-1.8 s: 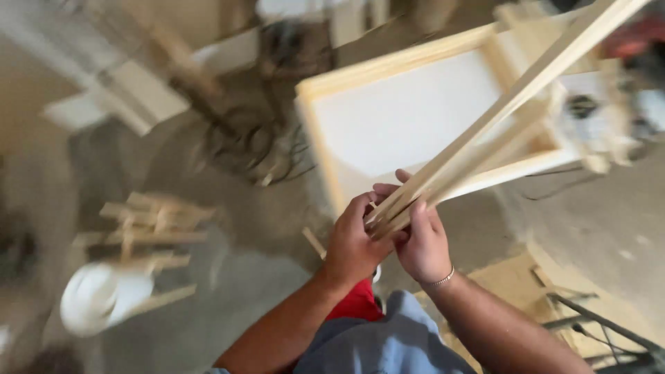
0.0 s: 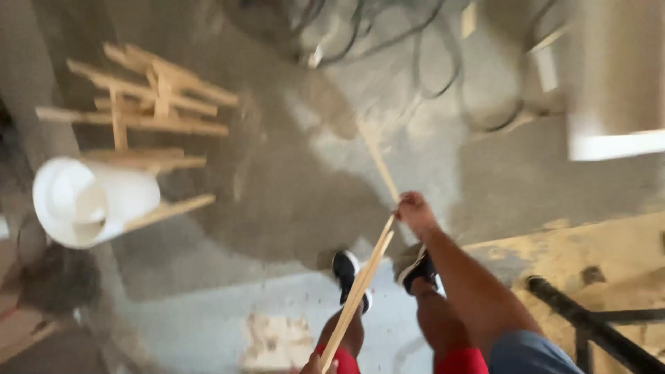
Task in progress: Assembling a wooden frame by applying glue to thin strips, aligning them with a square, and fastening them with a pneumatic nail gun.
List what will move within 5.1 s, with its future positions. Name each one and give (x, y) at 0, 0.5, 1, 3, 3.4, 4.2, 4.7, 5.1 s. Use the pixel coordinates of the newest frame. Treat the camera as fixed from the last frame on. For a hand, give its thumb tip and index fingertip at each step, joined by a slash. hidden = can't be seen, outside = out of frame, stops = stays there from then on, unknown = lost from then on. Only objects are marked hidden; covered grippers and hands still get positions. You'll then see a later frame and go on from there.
short mitered wooden strip: (382, 171) outside outside outside outside outside outside outside
right hand: (402, 205)/(401, 196) outside outside outside outside outside outside outside

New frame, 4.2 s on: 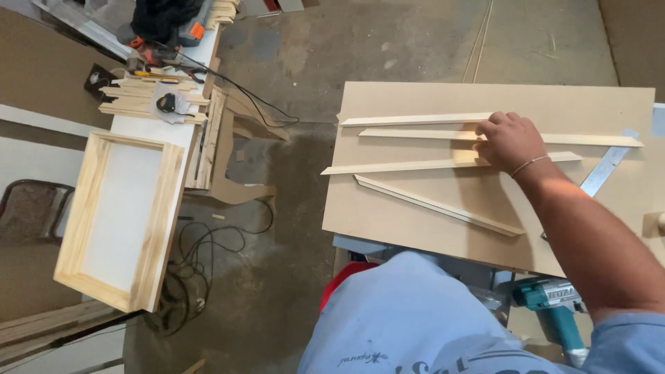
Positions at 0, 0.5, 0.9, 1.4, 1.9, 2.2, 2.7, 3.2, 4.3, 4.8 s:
short mitered wooden strip: (439, 206) (428, 209) (387, 188) (340, 170) (334, 139) (334, 131) (356, 97) (323, 133) (339, 142) (345, 140)
short mitered wooden strip: (421, 119) (427, 119) (427, 119) (452, 118) (465, 122) (465, 116) (472, 109) (443, 194) (440, 188) (440, 188)
white glue bottle with red label: (660, 223) (660, 223) (660, 223) (660, 223) (660, 223) (660, 223) (660, 223) (660, 223) (660, 223) outside
right hand: (480, 146)/(480, 133) (429, 213)/(429, 204) (396, 160)/(398, 146) (443, 116)/(438, 117) (449, 123)/(457, 115) (447, 128)/(455, 117) (475, 111)/(482, 112) (439, 193)/(445, 191) (476, 134)/(493, 126) outside

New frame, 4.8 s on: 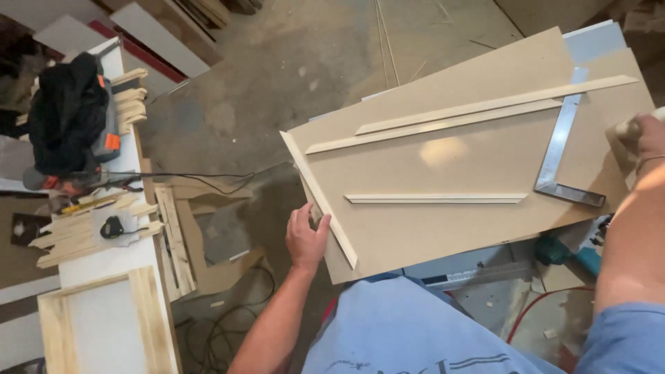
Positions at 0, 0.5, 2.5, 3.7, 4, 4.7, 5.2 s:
short mitered wooden strip: (319, 198) (322, 201) (308, 267) (308, 302) (308, 303) stops
white glue bottle with red label: (642, 125) (604, 116) (361, 240) (358, 320) (358, 315) (358, 334) (360, 323)
left hand: (326, 217)/(312, 206) (330, 199)/(302, 188) (296, 281)/(314, 297) (296, 310)/(313, 323) (296, 309)/(311, 323) stops
right hand: (638, 111)/(631, 121) (601, 107)/(596, 110) (351, 263)/(357, 234) (348, 339)/(369, 287) (347, 335)/(368, 284) (351, 350)/(365, 302) (354, 350)/(379, 289)

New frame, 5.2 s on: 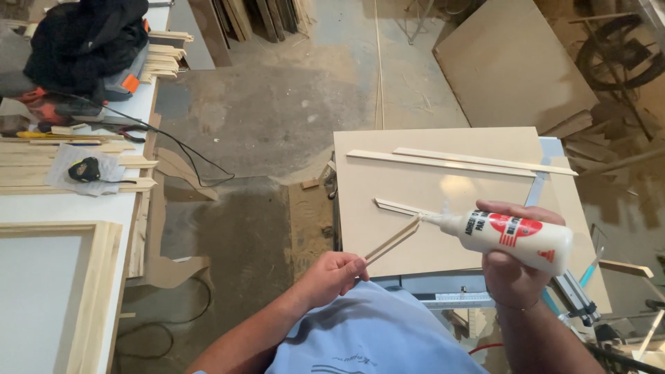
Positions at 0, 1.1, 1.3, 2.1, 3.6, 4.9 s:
short mitered wooden strip: (369, 259) (312, 194) (321, 185) (342, 195) (347, 191) (279, 169)
white glue bottle with red label: (507, 235) (495, 259) (465, 297) (459, 288) (466, 275) (536, 216)
left hand: (364, 259)/(365, 282) (330, 215)/(335, 222) (337, 194)/(339, 212) (353, 208)/(353, 226) (357, 206)/(365, 219) (341, 220)/(337, 212)
right hand: (498, 256)/(523, 213) (478, 279)/(497, 244) (445, 311)/(473, 270) (448, 307)/(464, 264) (448, 296)/(468, 251) (514, 220)/(520, 211)

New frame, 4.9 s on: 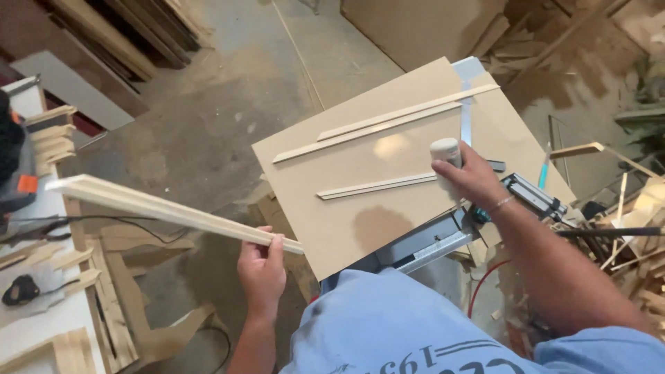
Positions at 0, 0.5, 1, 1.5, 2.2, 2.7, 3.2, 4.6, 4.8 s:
short mitered wooden strip: (192, 216) (263, 198) (273, 219) (258, 200) (311, 206) stops
short mitered wooden strip: (384, 185) (384, 185) (384, 185) (384, 185) (380, 164) (393, 177) (337, 213) (306, 267) (304, 272)
white glue bottle with red label: (447, 161) (490, 139) (496, 135) (503, 131) (503, 131) (503, 131) (503, 131) (414, 215) (402, 221)
left hand: (278, 237)/(272, 231) (294, 241)/(292, 243) (299, 242)/(298, 236) (304, 238)/(295, 233) (337, 218)/(341, 232) (379, 203)/(371, 193) (331, 234)/(332, 248) (299, 270)/(302, 298) (298, 273)/(300, 300)
right hand: (439, 167)/(445, 154) (490, 140)/(495, 139) unknown

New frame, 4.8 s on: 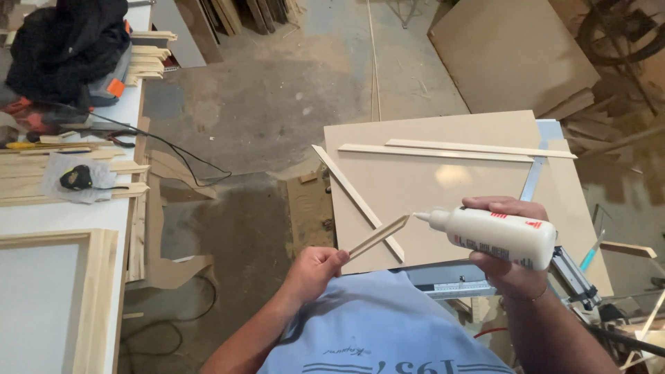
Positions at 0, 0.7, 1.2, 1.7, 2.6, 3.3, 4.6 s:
short mitered wooden strip: (353, 252) (350, 249) (353, 249) (354, 254) (360, 256) (360, 256) (367, 261)
white glue bottle with red label: (495, 234) (486, 232) (515, 200) (507, 210) (510, 218) (510, 217) (521, 214)
left hand: (346, 251)/(335, 277) (345, 247)/(331, 274) (347, 248)/(332, 273) (354, 250)/(330, 274) (358, 253)/(337, 278) stops
right hand: (475, 259)/(501, 211) (467, 259)/(485, 211) (500, 220)/(518, 182) (495, 222)/(505, 193) (493, 228)/(519, 203) (494, 228)/(517, 201) (507, 221)/(519, 195)

